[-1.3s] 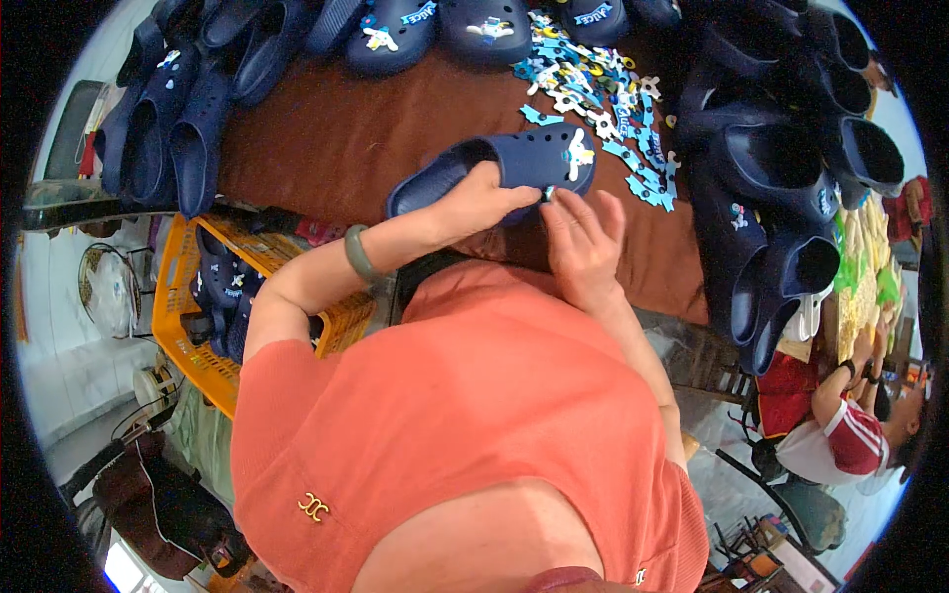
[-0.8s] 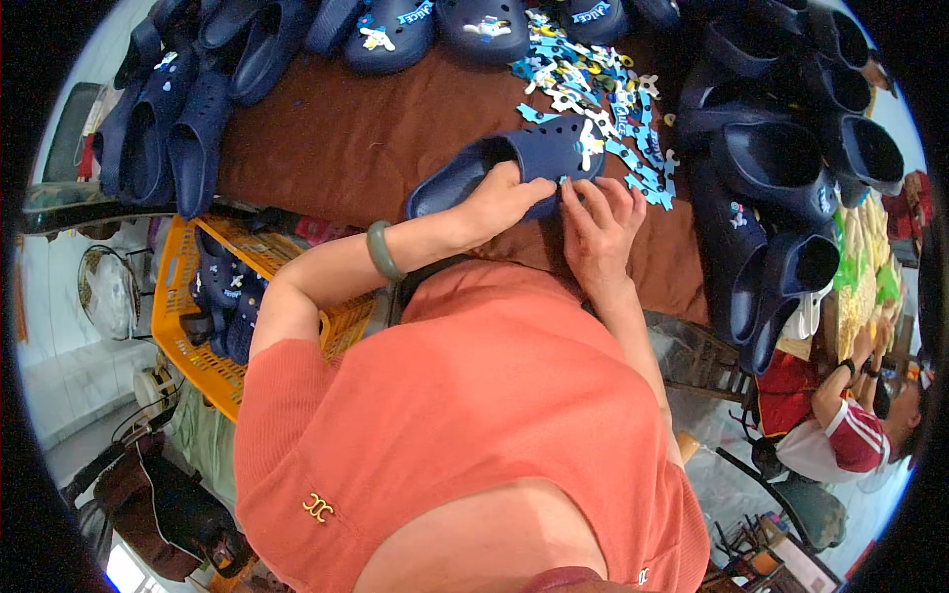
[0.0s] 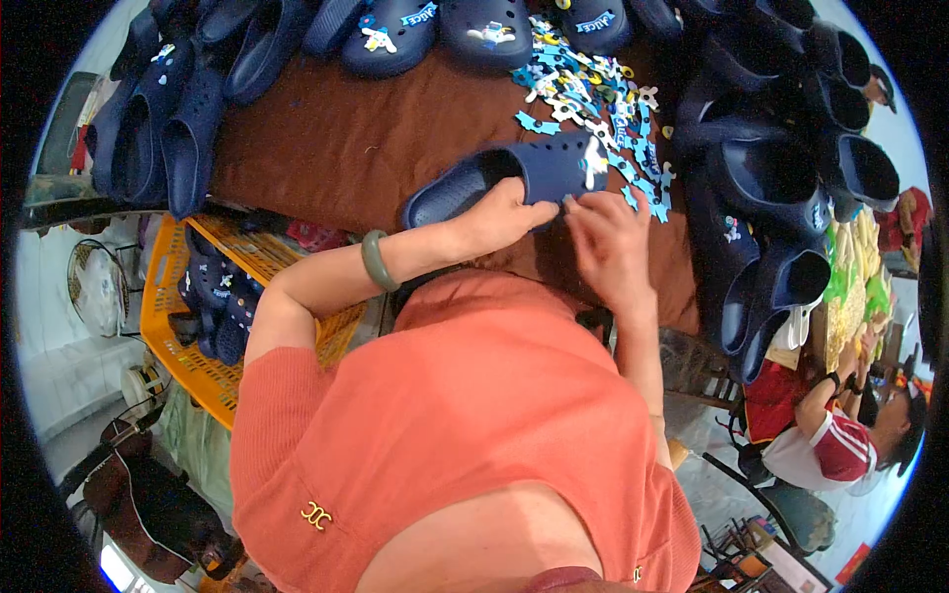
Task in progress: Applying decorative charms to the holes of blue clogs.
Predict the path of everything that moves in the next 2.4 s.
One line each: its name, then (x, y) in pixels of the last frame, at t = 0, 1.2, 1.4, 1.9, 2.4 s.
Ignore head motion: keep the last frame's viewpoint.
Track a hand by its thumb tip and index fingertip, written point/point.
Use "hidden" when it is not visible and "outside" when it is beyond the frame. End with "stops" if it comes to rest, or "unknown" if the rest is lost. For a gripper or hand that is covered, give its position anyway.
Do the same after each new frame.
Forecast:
left hand: (556, 213)/(571, 200) (556, 154)/(572, 189) (564, 157)/(580, 190) (561, 159)/(581, 183) (557, 159)/(566, 186)
right hand: (580, 222)/(578, 206) (570, 203)/(576, 193) (573, 217)/(575, 207) (564, 222)/(564, 210) (556, 222)/(556, 207)

